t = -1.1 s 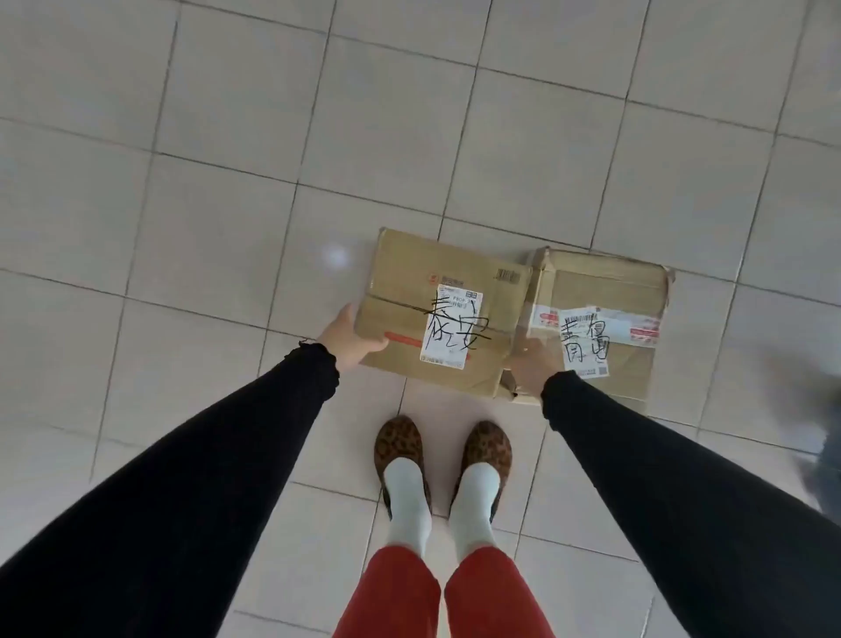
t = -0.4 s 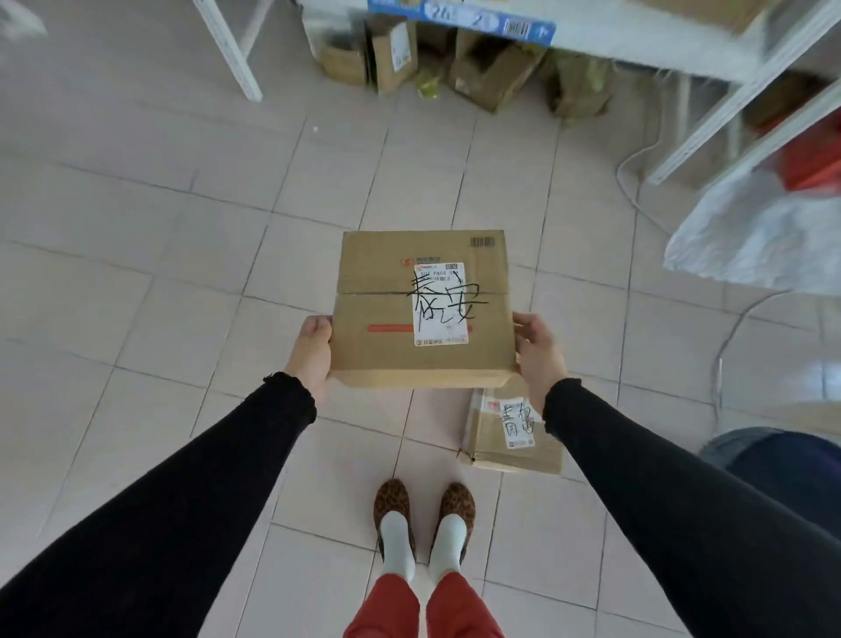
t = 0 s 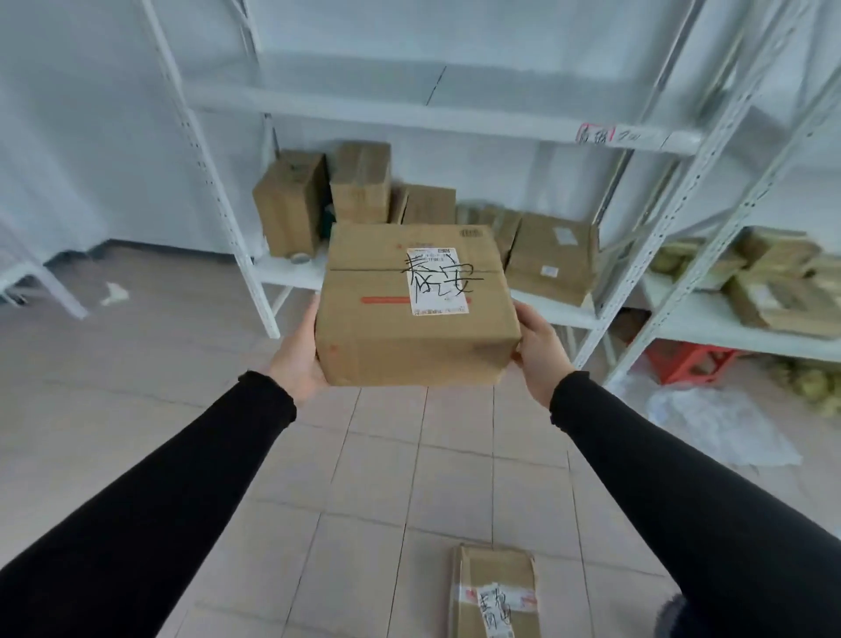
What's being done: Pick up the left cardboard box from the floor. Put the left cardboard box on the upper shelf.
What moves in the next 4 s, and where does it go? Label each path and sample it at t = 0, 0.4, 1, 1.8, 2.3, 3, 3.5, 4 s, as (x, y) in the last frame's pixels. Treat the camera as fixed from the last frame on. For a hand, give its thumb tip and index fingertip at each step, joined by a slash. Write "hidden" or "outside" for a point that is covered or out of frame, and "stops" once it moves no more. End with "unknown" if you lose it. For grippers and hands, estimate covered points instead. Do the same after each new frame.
cardboard box with red stripe: (415, 303) (410, 109) outside outside outside outside outside outside
left hand: (325, 285)/(362, 299) (312, 86)/(337, 116) outside outside outside outside outside outside
right hand: (513, 323)/(495, 303) (540, 130)/(515, 103) outside outside outside outside outside outside

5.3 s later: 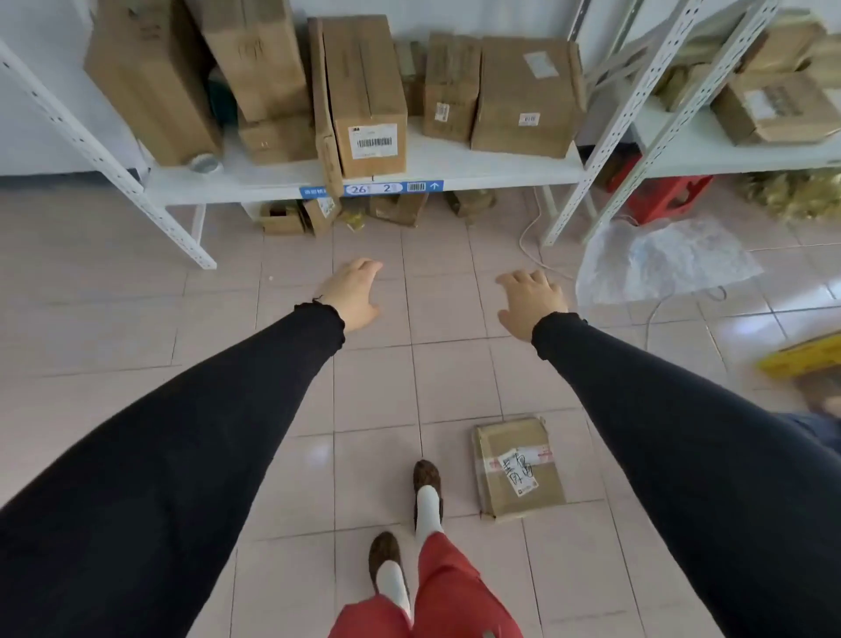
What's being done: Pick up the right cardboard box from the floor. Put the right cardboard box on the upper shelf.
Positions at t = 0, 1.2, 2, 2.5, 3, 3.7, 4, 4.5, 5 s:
flat cardboard box with white and red tape: (518, 467) (518, 467) (511, 459) (510, 321) outside outside outside outside outside
left hand: (377, 309)/(374, 265) (498, 509)/(484, 486) (498, 481)/(478, 481) (485, 355)/(448, 350) outside outside outside outside outside
right hand: (508, 310)/(501, 281) (564, 482)/(556, 464) (567, 473)/(552, 459) (611, 342)/(586, 328) (693, 61)/(662, 28) outside outside outside outside

